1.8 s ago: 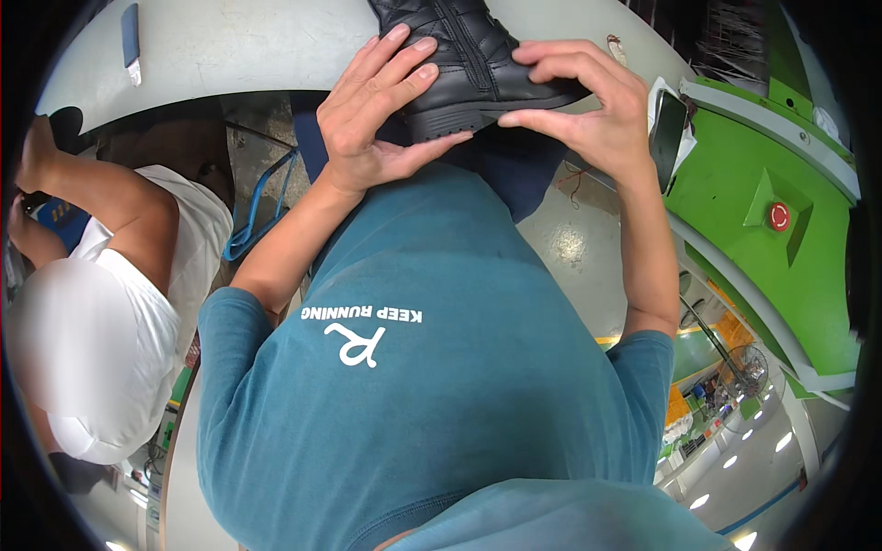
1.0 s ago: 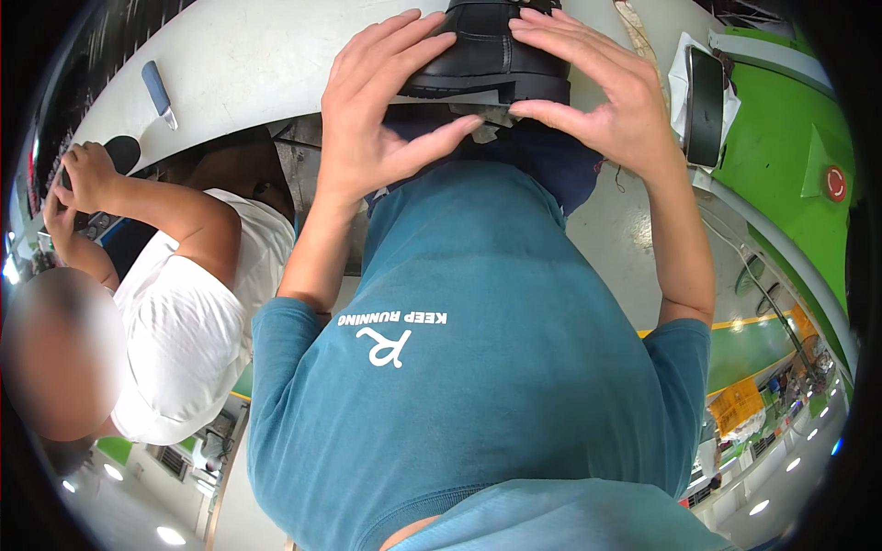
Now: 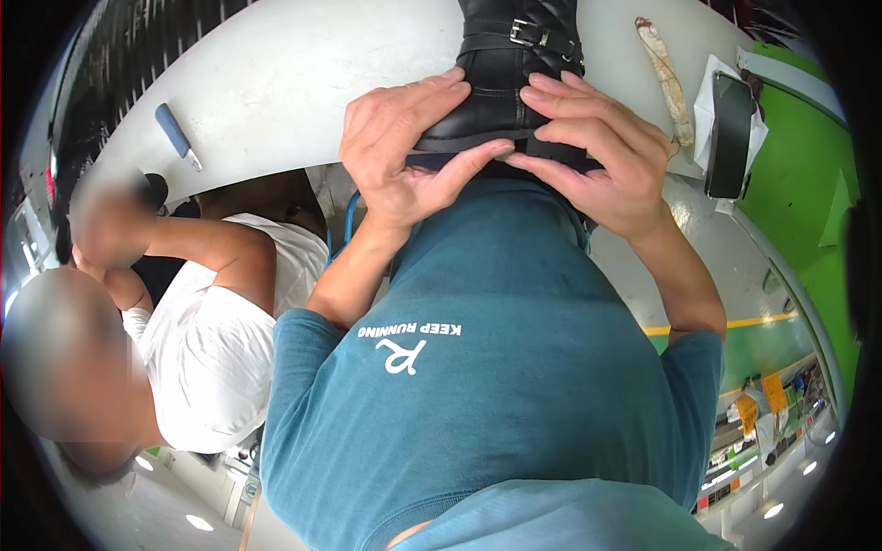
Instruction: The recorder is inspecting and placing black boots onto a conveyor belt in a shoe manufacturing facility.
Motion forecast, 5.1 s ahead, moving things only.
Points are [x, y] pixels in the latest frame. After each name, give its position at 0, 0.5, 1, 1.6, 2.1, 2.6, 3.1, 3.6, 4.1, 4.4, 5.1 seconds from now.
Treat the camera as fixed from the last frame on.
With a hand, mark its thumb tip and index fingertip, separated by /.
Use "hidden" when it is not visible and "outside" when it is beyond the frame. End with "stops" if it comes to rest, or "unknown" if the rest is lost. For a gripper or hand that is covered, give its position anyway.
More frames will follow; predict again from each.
black quilted tall boot with buckles: [503, 83] [508, 99] [535, 102] [426, 83] [462, 48] [417, 24] [50, 282] hidden hidden hidden hidden
left hand: [497, 141]/[461, 87] [474, 167]/[443, 111] [468, 167]/[438, 97] [498, 144]/[361, 6] [502, 55]/outside [517, 93]/outside [103, 158]/[84, 157] unknown
right hand: [523, 157]/[543, 126] [519, 71]/[536, 28] [542, 78]/[571, 33] [441, 59]/outside [477, 132]/[515, 15] [475, 131]/[502, 46] [461, 103]/[464, 58] [467, 95]/[469, 84] [464, 90]/[466, 85] [464, 99]/[471, 95] [468, 93]/[470, 90]

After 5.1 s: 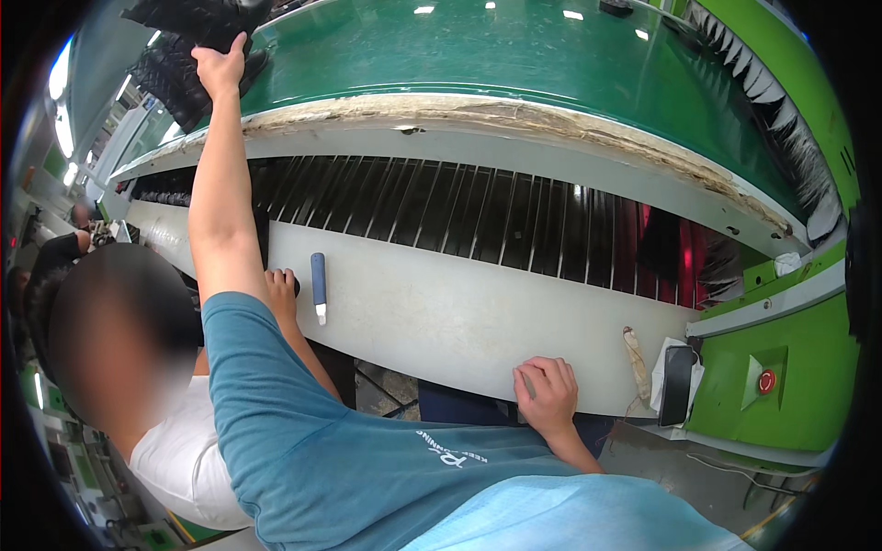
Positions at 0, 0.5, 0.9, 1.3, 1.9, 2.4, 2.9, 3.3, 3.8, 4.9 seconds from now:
black quilted tall boot with buckles: [214, 17] [229, 62] [242, 59] [242, 59] [242, 59] hidden hidden hidden hidden hidden
black quilted tall boot with buckles: [664, 245] [664, 245] [664, 245] [664, 245] [657, 221] [639, 228] [617, 302] [592, 398] [594, 423] [605, 397]
black rubber boot sole: [616, 7] [616, 7] hidden hidden hidden [515, 322] [491, 334] [491, 334] [491, 334] [503, 339]
left hand: [248, 40]/[208, 55] [264, 82]/[240, 87] [537, 54]/[528, 41] [772, 182]/[769, 161] [769, 77]/[752, 80] [524, 270]/[514, 251] [586, 258]/[540, 219] [597, 291]/[590, 274] [607, 347]/[608, 311] [499, 282]/[496, 271]
right hand: [520, 373]/[523, 371] [519, 372]/[523, 370] [512, 376]/[517, 377] [505, 383]/[510, 383] [627, 262]/[641, 227] [649, 228]/[652, 211] [715, 309]/[703, 283] [709, 433]/[669, 375] [600, 383]/[581, 343] [615, 339]/[584, 337]

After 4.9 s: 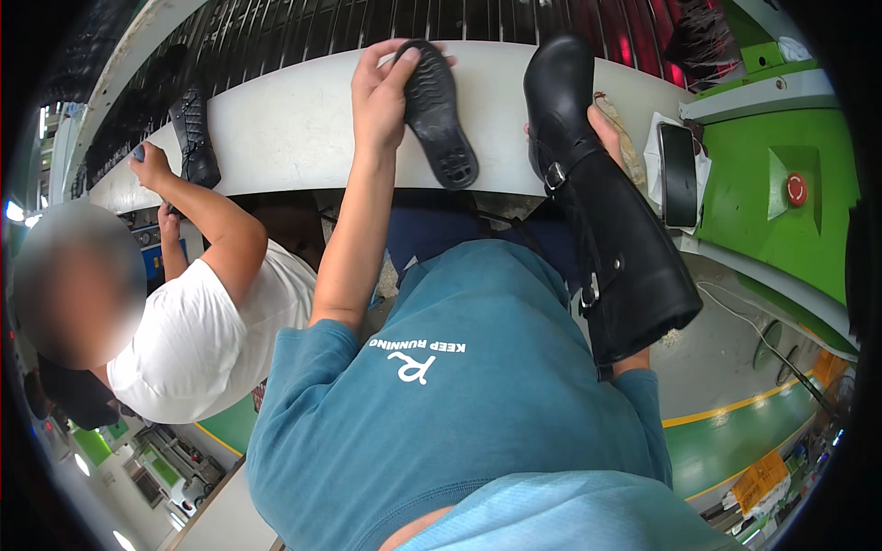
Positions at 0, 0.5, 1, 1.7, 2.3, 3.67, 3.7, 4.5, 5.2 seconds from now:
black quilted tall boot with buckles: [582, 172] [540, 212] [524, 219] [526, 225] [522, 238] [542, 217] [541, 218] [540, 119] [496, 136]
black rubber boot sole: [436, 117] [469, 117] [459, 102] [459, 98] [450, 101] [520, 129] [520, 130] [519, 217] [493, 197]
left hand: [413, 54]/[411, 47] [474, 58]/[485, 30] [521, 106]/[502, 45] [521, 106]/[504, 55] [507, 118]/[494, 77] [492, 190]/[483, 108] [492, 189]/[483, 111] [464, 226]/[458, 146] [490, 209]/[482, 166]
right hand: [583, 104]/[544, 105] [556, 153]/[520, 131] [538, 172]/[510, 140] [535, 174]/[512, 143] [522, 188]/[513, 146] [572, 201]/[570, 156] [572, 202]/[569, 156] [588, 123]/[581, 140] [509, 199]/[505, 184]

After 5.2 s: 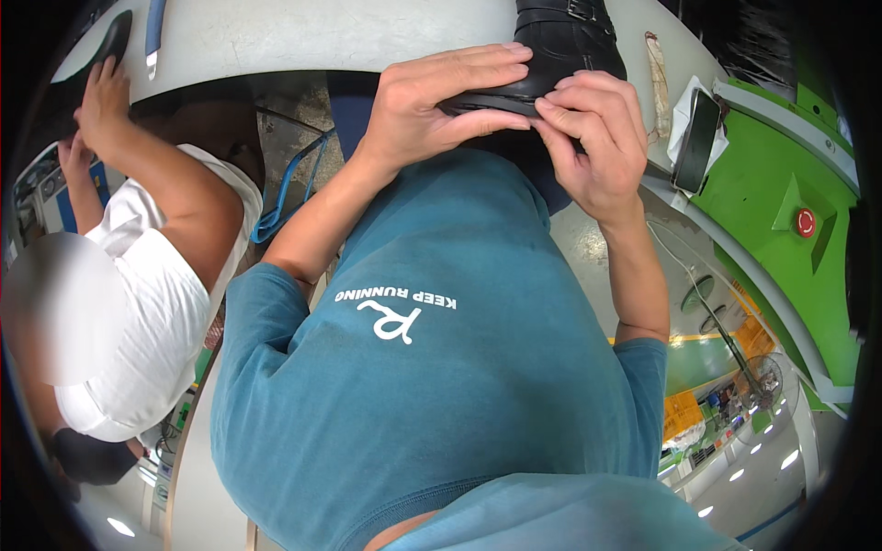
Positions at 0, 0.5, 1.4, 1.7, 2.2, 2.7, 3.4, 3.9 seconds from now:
black quilted tall boot with buckles: [562, 41] [554, 40] outside outside outside [587, 5] [531, 30] [517, 34]
black rubber boot sole: [510, 106] [534, 94] [699, 92] [687, 58] [666, 50] [674, 73] [541, 84] [535, 87]
left hand: [510, 122]/[520, 68] [506, 105]/[509, 70] [605, 48]/outside [607, 42]/outside [601, 32]/outside [605, 60]/outside [522, 93]/[514, 21] [531, 86]/[491, 44]
right hand: [535, 114]/[546, 99] [556, 89]/[588, 56] [693, 68]/[722, 5] [730, 58]/outside [716, 34]/outside [708, 57]/outside [570, 102]/[597, 79] [562, 90]/[585, 83]

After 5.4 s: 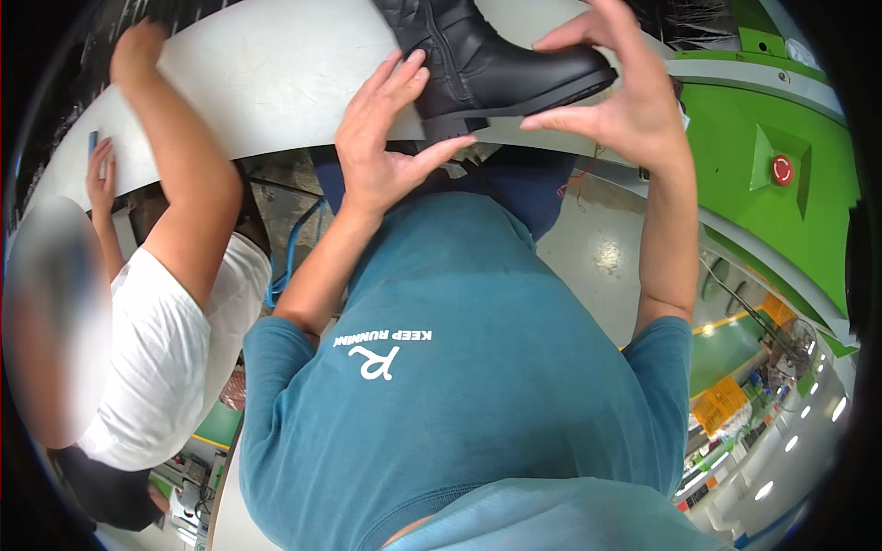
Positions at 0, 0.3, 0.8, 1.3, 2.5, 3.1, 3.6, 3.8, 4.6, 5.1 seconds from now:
black quilted tall boot with buckles: [475, 62] [467, 77] [463, 75] [463, 73] [597, 62] hidden hidden hidden hidden hidden
black rubber boot sole: [517, 110] [457, 136] [430, 136] [449, 137] [486, 131] outside hidden hidden hidden hidden
left hand: [469, 137]/[429, 72] [453, 151]/[419, 81] [445, 147]/[432, 91] [445, 134]/[430, 96] [471, 168]/[432, 58] outside unknown
right hand: [530, 139]/outside [505, 140]/[517, 73] [470, 142]/[477, 121] [463, 139]/[486, 94] [569, 94]/[604, 61] [519, 74]/[524, 54] [505, 79]/[506, 67] [500, 83]/[502, 75] [480, 83]/[484, 77] [476, 88]/[479, 82]

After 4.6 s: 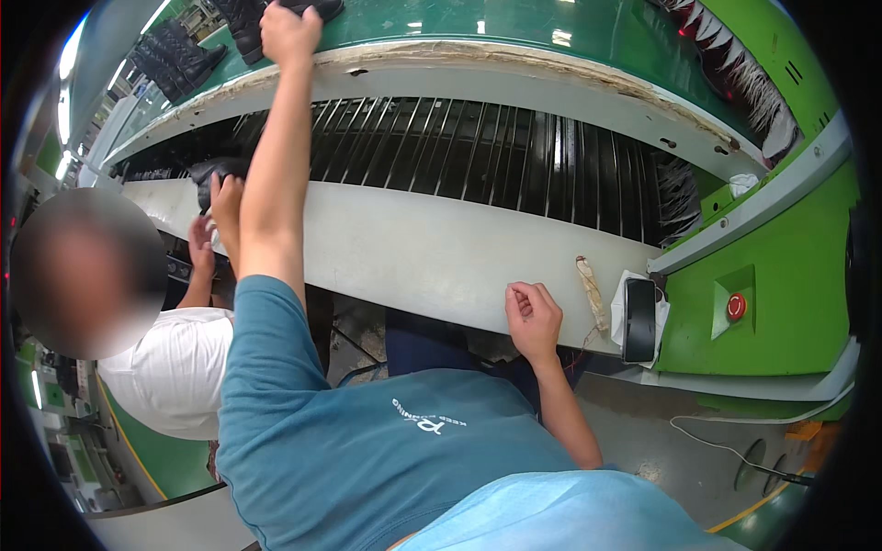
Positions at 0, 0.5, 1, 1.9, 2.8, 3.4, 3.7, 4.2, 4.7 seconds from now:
black rubber boot sole: hidden hidden hidden [373, 32] [356, 47] [345, 57] stops
black rubber boot sole: hidden hidden hidden hidden hidden hidden outside outside [597, 8]
left hand: [319, 7]/[282, 6] [702, 86]/[688, 70] [698, 67]/[689, 63] [323, 59]/[317, 43] [550, 237]/[550, 219] [556, 152]/[553, 141] [439, 129]/[439, 116] [277, 121]/[285, 97] [529, 116]/[518, 108]
right hand: [508, 291]/[512, 288] [506, 295]/[508, 291] [503, 298]/[506, 296] [504, 298]/[506, 295] [523, 294]/[523, 291] outside outside [651, 9]/[658, 6] [588, 16]/[590, 7]

